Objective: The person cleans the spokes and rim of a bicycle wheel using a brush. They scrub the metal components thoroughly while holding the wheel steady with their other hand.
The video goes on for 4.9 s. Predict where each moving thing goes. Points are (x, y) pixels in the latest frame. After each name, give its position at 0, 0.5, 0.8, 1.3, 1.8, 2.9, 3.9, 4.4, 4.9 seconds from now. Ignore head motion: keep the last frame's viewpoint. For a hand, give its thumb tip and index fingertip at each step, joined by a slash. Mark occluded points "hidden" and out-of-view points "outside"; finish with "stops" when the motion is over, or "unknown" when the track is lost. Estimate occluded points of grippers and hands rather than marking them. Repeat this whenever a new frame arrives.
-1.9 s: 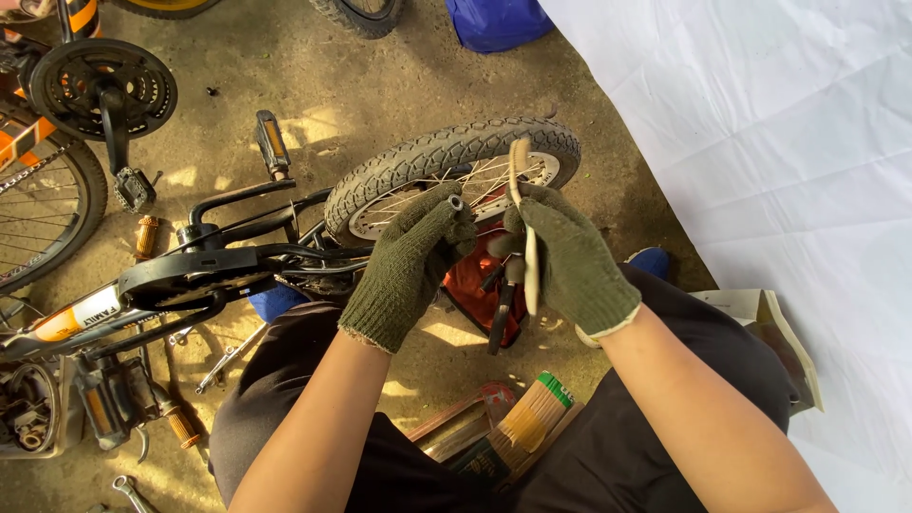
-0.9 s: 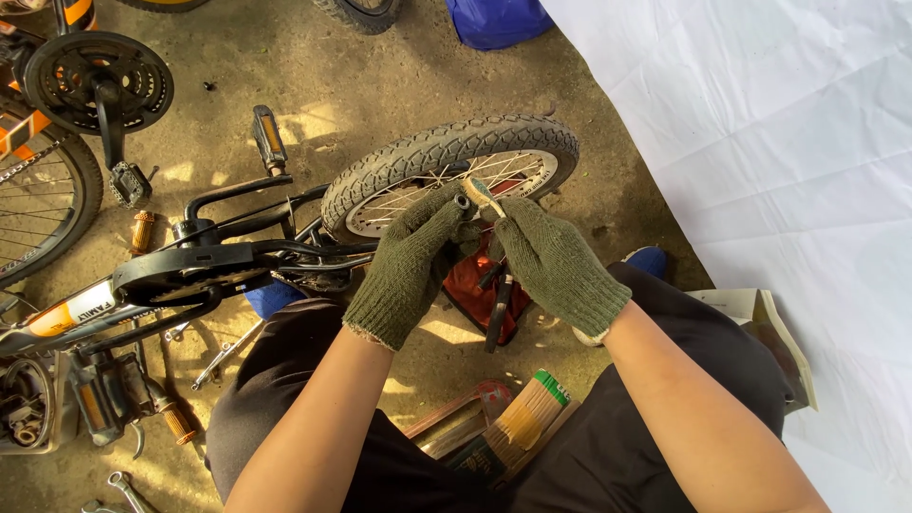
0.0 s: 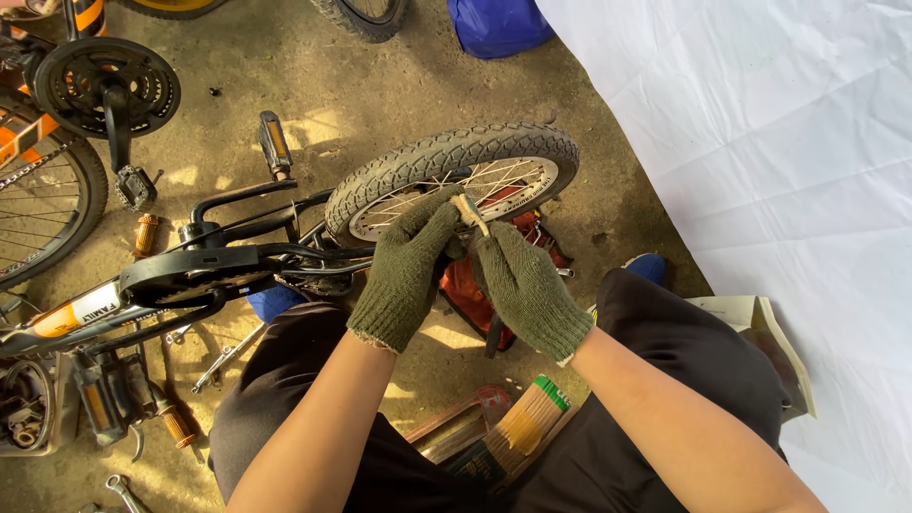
white and green toothbrush: (487, 235) (491, 219) (486, 218) (487, 217) (484, 223) (486, 214) (488, 223) (489, 224) (492, 215)
left hand: (467, 199)/(469, 192) (474, 206)/(472, 190) (474, 201)/(468, 189) (464, 198)/(464, 182) (463, 193)/(461, 178) (463, 195)/(461, 179) (459, 196)/(458, 179) (460, 193)/(459, 177) (470, 201)/(468, 185)
right hand: (487, 248)/(481, 233) (480, 239)/(472, 229) (482, 242)/(481, 225) (476, 240)/(484, 232) (470, 244)/(471, 227) (474, 233)/(479, 220) (472, 240)/(473, 227) (484, 239)/(484, 227) (481, 232)/(483, 224)

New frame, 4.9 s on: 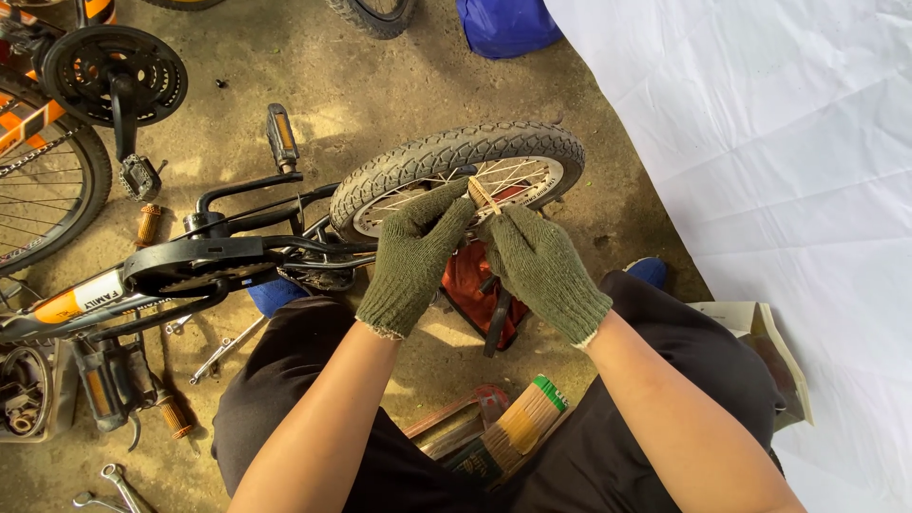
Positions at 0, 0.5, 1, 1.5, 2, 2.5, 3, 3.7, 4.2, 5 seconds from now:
white and green toothbrush: (499, 214) (496, 215) (497, 216) (494, 214) (484, 217) (480, 219) (479, 217) (477, 219) (484, 225) (499, 220)
left hand: (479, 199)/(477, 183) (484, 192)/(480, 178) (456, 180)/(453, 166) (472, 181)/(473, 169) (466, 182)/(467, 173) (462, 185)/(463, 180) (461, 185)/(458, 176) (463, 179)/(453, 168) stops
right hand: (488, 231)/(490, 223) (477, 239)/(482, 227) (474, 234)/(474, 216) (480, 233)/(479, 200) (464, 255)/(475, 220) (465, 265)/(477, 231) (465, 268)/(473, 229) (465, 254)/(465, 224) (480, 252)/(472, 225) (497, 237)/(490, 204)

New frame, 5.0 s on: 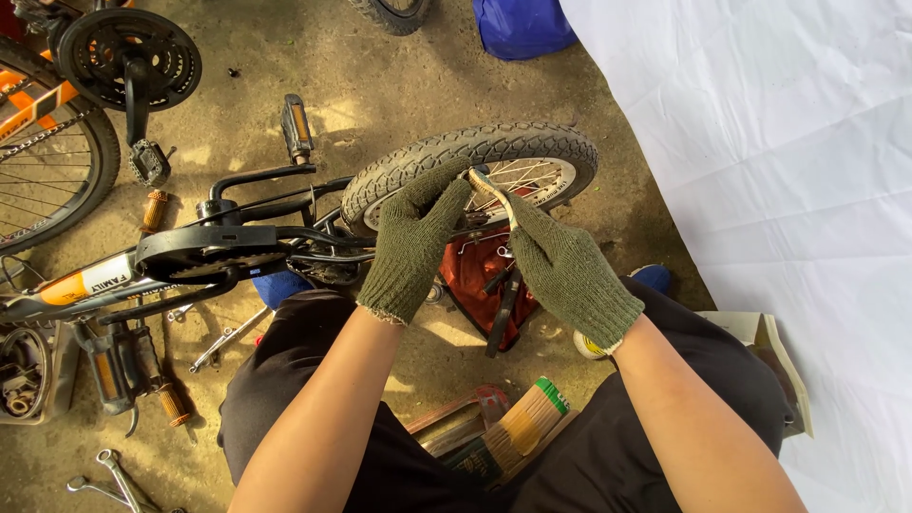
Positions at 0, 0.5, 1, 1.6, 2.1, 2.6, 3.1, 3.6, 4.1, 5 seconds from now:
white and green toothbrush: (513, 221) (503, 225) (515, 218) (513, 222) (513, 221) (508, 223) (503, 230) (506, 221) (495, 228) (499, 226)
left hand: (478, 181)/(474, 167) (464, 177)/(469, 161) (475, 174)/(476, 166) (476, 183)/(474, 171) (479, 182)/(474, 169) (469, 176)/(464, 165) (462, 195)/(482, 185) (501, 187)/(495, 175) (477, 180)/(493, 183) (476, 174)/(473, 165)
right hand: (511, 238)/(505, 205) (506, 238)/(497, 207) (517, 233)/(506, 214) (514, 235)/(505, 211) (511, 244)/(506, 213) (507, 245)/(505, 209) (496, 255)/(505, 226) (500, 239)/(501, 221) (487, 254)/(493, 235) (494, 244)/(492, 239)

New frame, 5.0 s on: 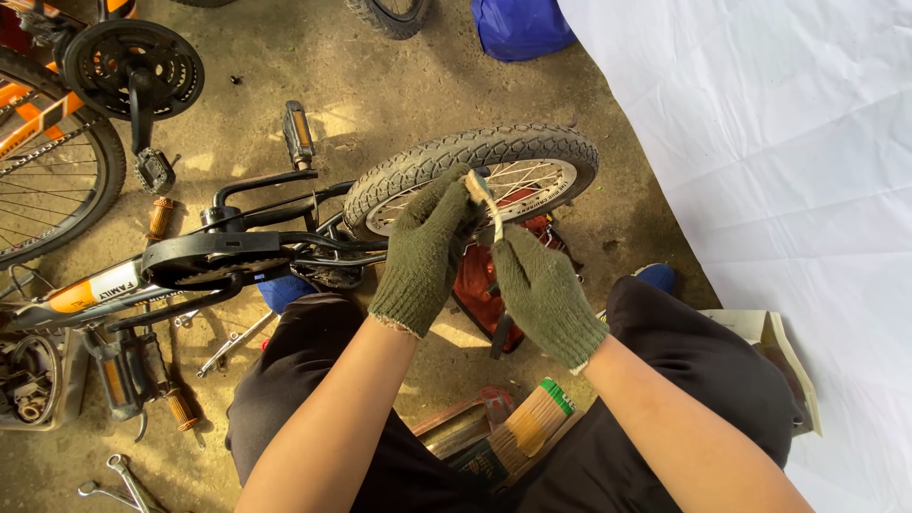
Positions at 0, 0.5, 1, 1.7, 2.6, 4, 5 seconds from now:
left hand: (475, 179)/(472, 170) (461, 178)/(465, 167) (496, 186)/(485, 171) (485, 179)/(480, 164) (476, 176)/(467, 166) (499, 188)/(493, 175) (474, 182)/(475, 171)
right hand: (495, 248)/(493, 243) (507, 245)/(500, 232) (498, 239)/(497, 237) (499, 254)/(499, 232) (487, 254)/(490, 245) (499, 238)/(507, 224) (496, 242)/(495, 225)

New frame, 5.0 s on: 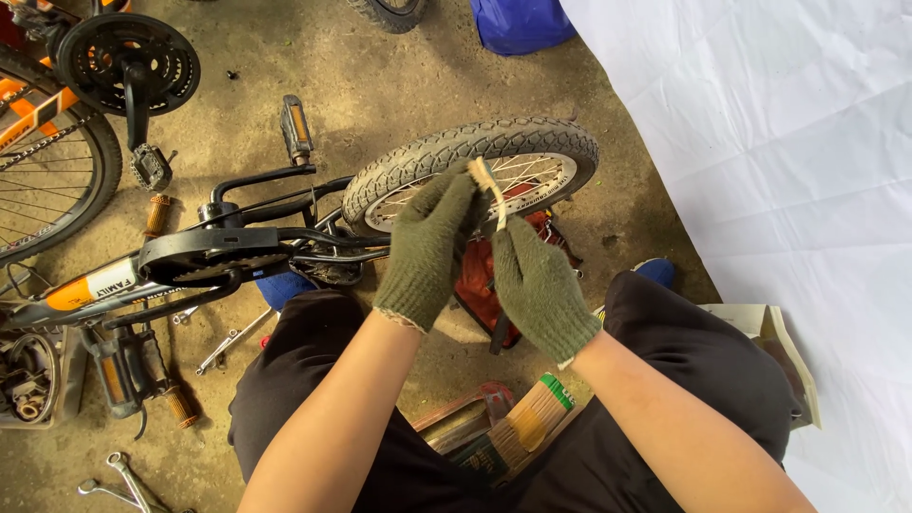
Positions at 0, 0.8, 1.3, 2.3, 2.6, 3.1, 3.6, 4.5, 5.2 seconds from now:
left hand: (473, 176)/(474, 165) (503, 185)/(490, 178) (488, 183)/(484, 176) (476, 181)/(474, 169) (469, 178)/(469, 166) (484, 185)/(481, 173) (470, 178)/(471, 166) (477, 169)/(463, 155) (497, 177)/(484, 162)
right hand: (495, 237)/(493, 220) (504, 248)/(507, 232) (497, 246)/(501, 226) (488, 248)/(498, 229) (491, 244)/(487, 238) (483, 248)/(494, 227) (483, 252)/(489, 224) (484, 260)/(492, 238) (489, 254)/(501, 228)

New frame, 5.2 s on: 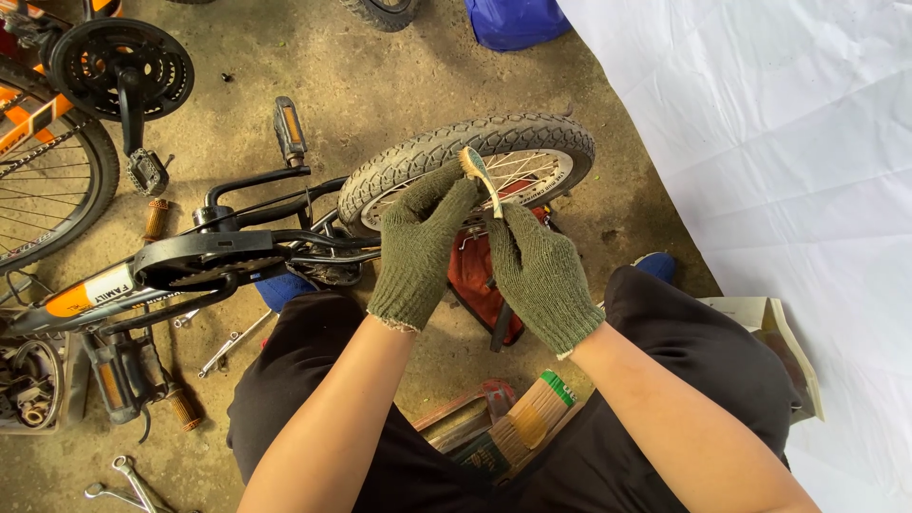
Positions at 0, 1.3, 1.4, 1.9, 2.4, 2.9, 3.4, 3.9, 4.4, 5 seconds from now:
white and green toothbrush: (497, 211) (514, 201) (506, 205) (500, 211) (498, 215) (504, 213) stops
left hand: (489, 174)/(477, 159) (446, 170)/(450, 155) (446, 170)/(449, 154) (491, 175)/(479, 154) (472, 174)/(471, 153) (493, 176)/(483, 158) (487, 175)/(485, 156) (473, 176)/(476, 156) (466, 173)/(461, 152) (491, 174)/(476, 160)
right hand: (485, 251)/(497, 225) (501, 220)/(512, 195) (497, 227)/(505, 195) (501, 236)/(509, 208) (477, 253)/(493, 206) (501, 230)/(514, 199) (501, 225)/(513, 191) (502, 235)/(518, 195) (487, 242)/(493, 206) (495, 245)/(503, 207)

